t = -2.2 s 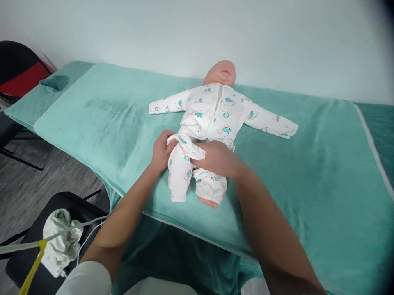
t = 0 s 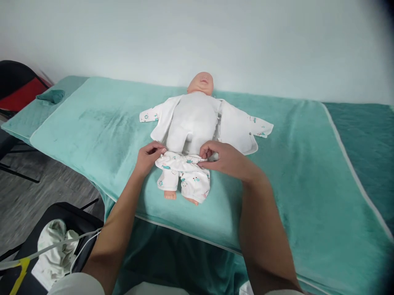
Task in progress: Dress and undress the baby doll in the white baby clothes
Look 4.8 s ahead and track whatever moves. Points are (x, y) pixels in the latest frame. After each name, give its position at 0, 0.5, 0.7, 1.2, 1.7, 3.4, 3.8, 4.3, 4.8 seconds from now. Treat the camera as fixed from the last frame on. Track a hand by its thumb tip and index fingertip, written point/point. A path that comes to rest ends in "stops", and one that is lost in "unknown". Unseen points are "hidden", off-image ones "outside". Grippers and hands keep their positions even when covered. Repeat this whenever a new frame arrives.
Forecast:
white printed baby pants: (184, 172) (188, 169) (187, 168) (187, 156) (189, 155) (192, 148) stops
left hand: (166, 149)/(165, 150) (170, 159)/(166, 158) (169, 158)/(165, 159) (172, 120)/(166, 123) (173, 122)/(173, 124) (178, 119)/(178, 123) (174, 121)/(174, 121) (176, 123)/(171, 123) (175, 110)/(172, 113)
right hand: (198, 164)/(203, 159) (213, 141)/(216, 139) (213, 136)/(215, 134) (213, 130)/(216, 140) (207, 138)/(211, 139) (205, 128)/(205, 129) (214, 127)/(219, 126) (208, 128)/(216, 129) (210, 104)/(217, 111)

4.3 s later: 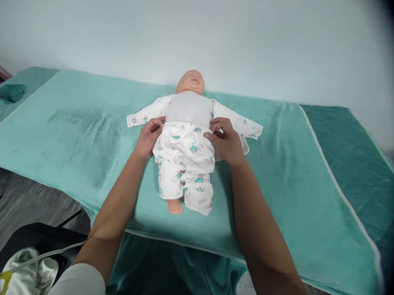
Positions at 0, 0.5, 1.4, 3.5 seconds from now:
white printed baby pants: (185, 161) (185, 156) (186, 150) (183, 144)
left hand: (167, 129)/(162, 129) (166, 113)/(162, 117) (176, 99)/(171, 102) unknown
right hand: (203, 134)/(211, 134) (203, 108)/(210, 114) (200, 100)/(205, 106) (199, 126)/(198, 123)

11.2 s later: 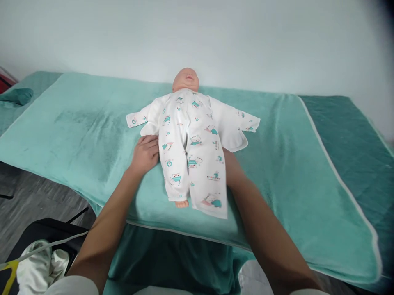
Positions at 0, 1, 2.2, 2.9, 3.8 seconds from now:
white printed baby shirt: (222, 121) (219, 126) (187, 114) (182, 120) (191, 127)
left hand: (157, 149)/(162, 153) (148, 137)/(145, 138) (159, 124)/(164, 127) (180, 150)/(181, 150) (185, 84)/(186, 91)

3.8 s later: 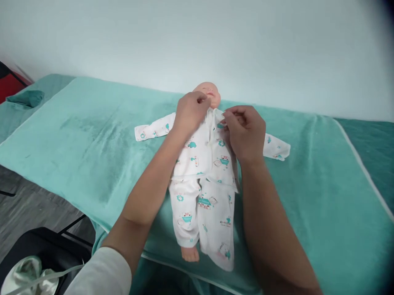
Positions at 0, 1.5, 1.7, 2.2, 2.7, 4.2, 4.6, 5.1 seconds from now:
left hand: (205, 100)/(206, 107) (211, 102)/(211, 103) (209, 106)/(211, 104) (208, 109)/(209, 109) (207, 107)/(208, 105) (202, 113)/(208, 112) (208, 126)/(205, 129) (212, 121)/(210, 125)
right hand: (226, 114)/(224, 115) (216, 105)/(213, 107) (215, 105)/(212, 107) (214, 108)/(211, 108) (215, 107)/(214, 108) (207, 136)/(211, 123) (210, 136)/(210, 136) (218, 128)/(218, 129)

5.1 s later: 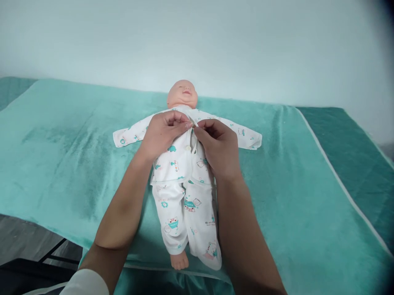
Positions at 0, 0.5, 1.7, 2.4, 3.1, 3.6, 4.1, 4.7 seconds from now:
left hand: (189, 123)/(188, 127) (189, 126)/(188, 126) (184, 136)/(187, 125) (184, 137)/(183, 134) (181, 155)/(178, 157) (179, 154)/(178, 157) (183, 155)/(181, 156) (192, 152)/(185, 153)
right hand: (196, 129)/(196, 130) (193, 131)/(193, 129) (182, 144)/(186, 129) (189, 157)/(194, 152) (184, 147)/(195, 159) (184, 144)/(197, 158) (184, 144)/(197, 158) (187, 143)/(196, 156)

